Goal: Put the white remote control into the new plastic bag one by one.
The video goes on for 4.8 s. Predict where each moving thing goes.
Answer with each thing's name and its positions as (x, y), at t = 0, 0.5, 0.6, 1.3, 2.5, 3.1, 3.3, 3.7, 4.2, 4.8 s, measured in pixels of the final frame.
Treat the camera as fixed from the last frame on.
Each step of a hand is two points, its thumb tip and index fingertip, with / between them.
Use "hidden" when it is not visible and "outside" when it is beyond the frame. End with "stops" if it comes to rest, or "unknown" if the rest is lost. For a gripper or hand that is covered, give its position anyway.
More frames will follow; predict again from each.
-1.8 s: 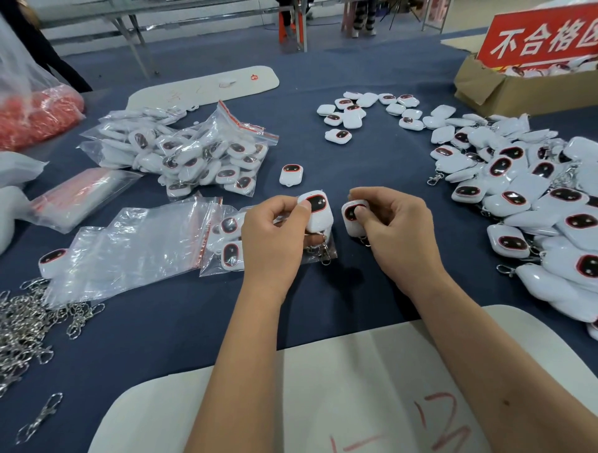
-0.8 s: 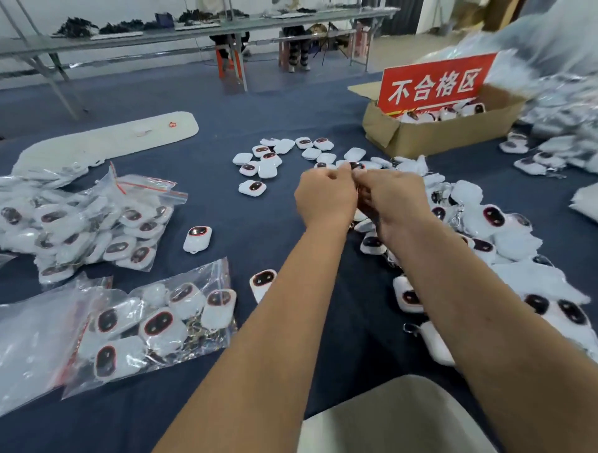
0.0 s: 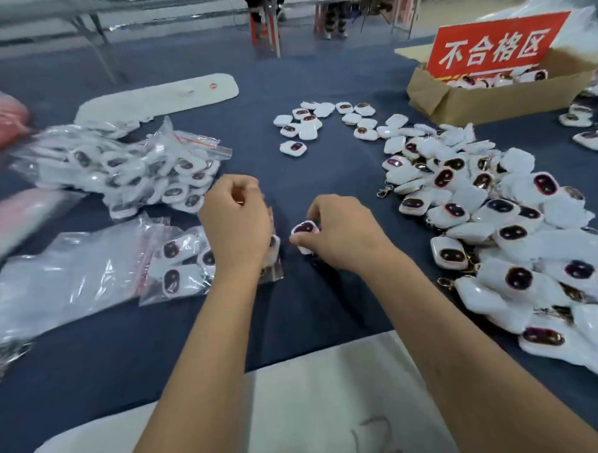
white keychain remote control: (305, 234) (257, 250) (258, 251) (260, 241) (264, 244) (260, 245) (262, 241) (293, 208) (335, 203) (273, 236)
clear zip bag of remote controls: (187, 263) (187, 263) (187, 263) (187, 263) (187, 263) (187, 263) (187, 263) (187, 263) (206, 252) (187, 257)
left hand: (250, 188)/(262, 187) (232, 238)/(248, 242) (238, 237)/(251, 243) (247, 235)/(252, 227) (251, 238)/(258, 226) (247, 238)/(254, 229) (247, 234)/(255, 225) (228, 222)/(244, 234) (284, 248)/(262, 239) (240, 240)/(246, 250)
right hand: (294, 237)/(316, 232) (262, 252)/(256, 239) (263, 254)/(255, 239) (266, 248)/(260, 232) (266, 239)/(265, 239) (260, 243)/(259, 240) (257, 251)/(260, 241) (284, 212)/(293, 207) (333, 205)/(340, 202) (275, 225)/(275, 224)

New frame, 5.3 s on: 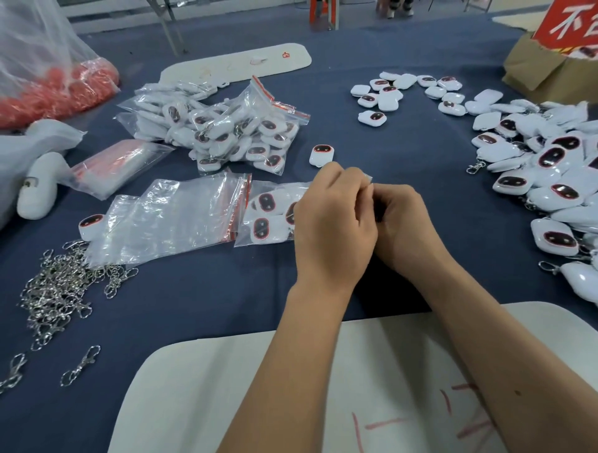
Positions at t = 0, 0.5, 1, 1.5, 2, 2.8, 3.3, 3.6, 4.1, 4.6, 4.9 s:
white keychain remote control: (513, 182) (513, 182) (513, 182) (430, 188) (360, 208) (359, 192) (354, 200) (353, 201) stops
clear zip bag of remote controls: (280, 212) (299, 211) (307, 214) (266, 212) stops
left hand: (352, 186)/(356, 198) (241, 190)/(248, 173) (387, 198)/(386, 187) (381, 216)/(385, 211) (341, 193)/(349, 174) (359, 201)/(350, 194) (346, 196)/(347, 204) (345, 195)/(346, 205) (345, 194)/(345, 203) (357, 213)/(349, 207) (355, 217)/(346, 211)
right hand: (359, 209)/(355, 220) (363, 211)/(333, 207) (425, 190)/(420, 173) (428, 195)/(429, 166) (350, 227)/(356, 171) (374, 181)/(364, 180) (366, 192)/(359, 182) (366, 194)/(358, 186) (365, 194)/(357, 187) (360, 199)/(355, 196) (358, 203)/(352, 199)

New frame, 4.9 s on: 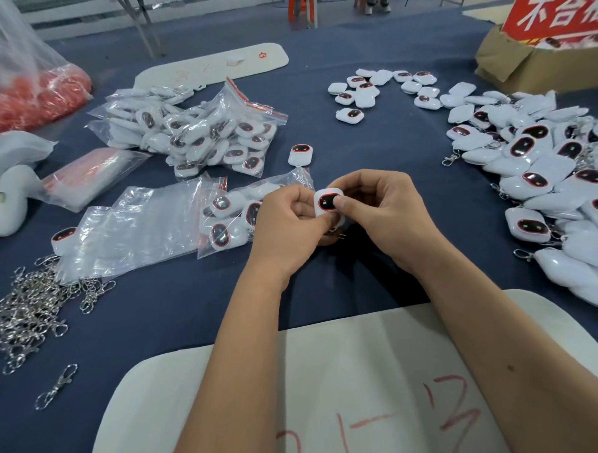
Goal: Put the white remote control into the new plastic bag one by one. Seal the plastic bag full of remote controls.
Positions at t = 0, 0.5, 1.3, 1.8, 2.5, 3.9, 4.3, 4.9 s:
white keychain remote control: (328, 205) (328, 198) (336, 177) (325, 189) hidden hidden hidden hidden
clear zip bag of remote controls: (241, 215) (241, 215) (225, 218) (229, 220) (299, 188) (321, 262) (326, 265) (328, 274)
left hand: (335, 215)/(326, 210) (332, 210)/(328, 200) (292, 191)/(296, 197) (306, 184)/(308, 191) (285, 160)/(286, 168) (281, 193)/(287, 211) (276, 208)/(280, 219) (319, 201)/(316, 206)
right hand: (337, 201)/(330, 197) (337, 197)/(330, 189) (339, 197)/(340, 177) (324, 202)/(337, 228) (334, 176)/(325, 163) (344, 186)/(352, 178) (341, 189)/(342, 178) (326, 195)/(325, 197)

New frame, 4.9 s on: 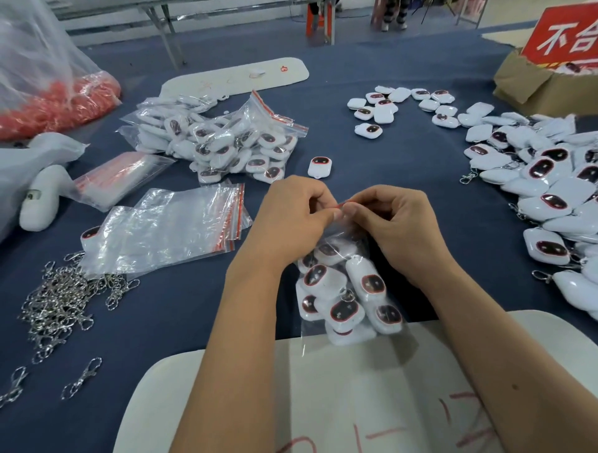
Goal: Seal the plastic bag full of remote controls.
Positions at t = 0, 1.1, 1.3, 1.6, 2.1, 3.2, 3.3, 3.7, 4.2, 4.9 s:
clear zip bag of remote controls: (346, 285) (345, 276) (344, 274) (346, 271) (348, 266) (230, 125) stops
empty clear zip bag: hidden hidden hidden hidden (167, 227) (185, 196) (175, 177) (319, 196) (330, 223) (294, 224)
left hand: (339, 213)/(336, 218) (322, 219)/(320, 222) (322, 216)/(323, 217) (312, 216)/(314, 216) (308, 212)/(307, 214) (175, 205)/(186, 220) (172, 187)/(189, 201) (356, 187)/(334, 234) (294, 200)/(300, 205) (350, 220)/(345, 229)
right hand: (346, 208)/(345, 210) (349, 208)/(349, 216) (352, 207)/(351, 215) (355, 204)/(353, 212) (361, 199)/(358, 207) (270, 157)/(268, 162) (267, 162)/(263, 182) (363, 178)/(351, 206) (357, 203)/(362, 216) (360, 199)/(357, 228)

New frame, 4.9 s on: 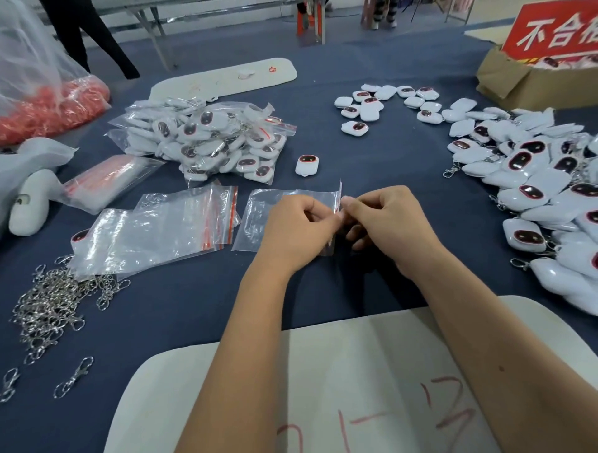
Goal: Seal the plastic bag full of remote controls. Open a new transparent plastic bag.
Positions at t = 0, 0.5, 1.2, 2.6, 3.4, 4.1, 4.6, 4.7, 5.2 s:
empty clear zip bag: (280, 220) (279, 232) (298, 227) (333, 223) (330, 230) (333, 225) (336, 226) (337, 224) (366, 184)
left hand: (337, 215)/(331, 224) (314, 218)/(309, 231) (339, 217)/(302, 206) (317, 185)/(334, 199) (356, 204)/(344, 203) (344, 212)/(334, 215) (330, 208)/(316, 226) (326, 204)/(313, 222) (352, 186)/(338, 207)
right hand: (345, 195)/(343, 223) (334, 209)/(327, 220) (340, 193)/(340, 216) (344, 191)/(334, 210) (344, 190)/(344, 208) (341, 199)/(337, 213) (342, 207)/(346, 223) (349, 206)/(355, 221) (341, 213)/(344, 212)

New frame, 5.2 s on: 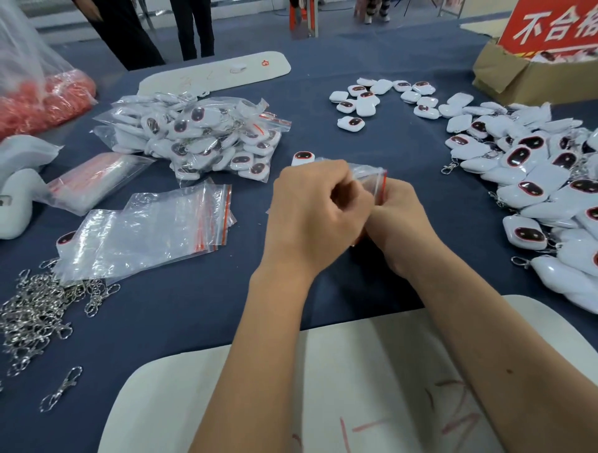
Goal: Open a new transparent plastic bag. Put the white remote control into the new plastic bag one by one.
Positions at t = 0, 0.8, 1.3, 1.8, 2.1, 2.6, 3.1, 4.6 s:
empty clear zip bag: (364, 182) (322, 211) (335, 206) (343, 214) (339, 210) (256, 217) stops
white keychain remote control: (523, 193) (523, 193) (523, 193) (451, 193) (414, 193) (366, 194) (363, 196) (466, 104)
left hand: (350, 184)/(336, 206) (267, 160)/(245, 187) (300, 195)/(307, 187) (332, 200)/(314, 198) (379, 168)/(371, 187) (278, 167)/(265, 174) (347, 198)/(349, 197) (446, 109)/(453, 111)
right hand: (339, 211)/(341, 210) (334, 217)/(348, 205) (350, 208)/(363, 197) (466, 213)/(474, 182) (401, 198)/(408, 186) (362, 204)/(354, 171) (364, 200)/(351, 189) (448, 116)/(456, 117)

